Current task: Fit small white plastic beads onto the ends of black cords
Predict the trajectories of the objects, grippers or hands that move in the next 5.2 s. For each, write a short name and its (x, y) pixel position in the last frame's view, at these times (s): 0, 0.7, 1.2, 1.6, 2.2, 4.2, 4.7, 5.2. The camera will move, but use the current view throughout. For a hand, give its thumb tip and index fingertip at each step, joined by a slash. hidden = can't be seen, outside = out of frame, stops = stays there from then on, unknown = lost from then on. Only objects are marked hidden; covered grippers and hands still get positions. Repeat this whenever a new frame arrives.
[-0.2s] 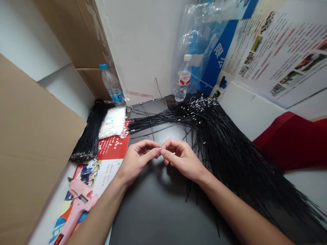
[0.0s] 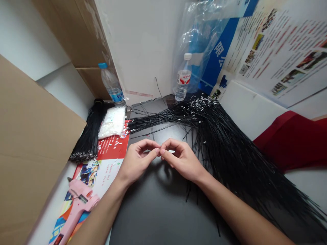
thin black cord: (156, 131) (156, 131) (156, 131) (156, 131) (156, 131) (156, 131) (151, 134) (164, 128)
left hand: (161, 150)/(160, 150) (161, 149)/(160, 151) (163, 152)/(163, 153) (164, 153)/(164, 154) (163, 149)/(160, 148) (117, 144)/(122, 142) (132, 136)/(133, 135) (142, 138)/(142, 138)
right hand: (158, 150)/(162, 155) (161, 151)/(161, 155) (161, 155)/(162, 158) (163, 155)/(164, 160) (161, 152)/(159, 154) (164, 131)/(161, 131) (150, 120)/(146, 124) unknown

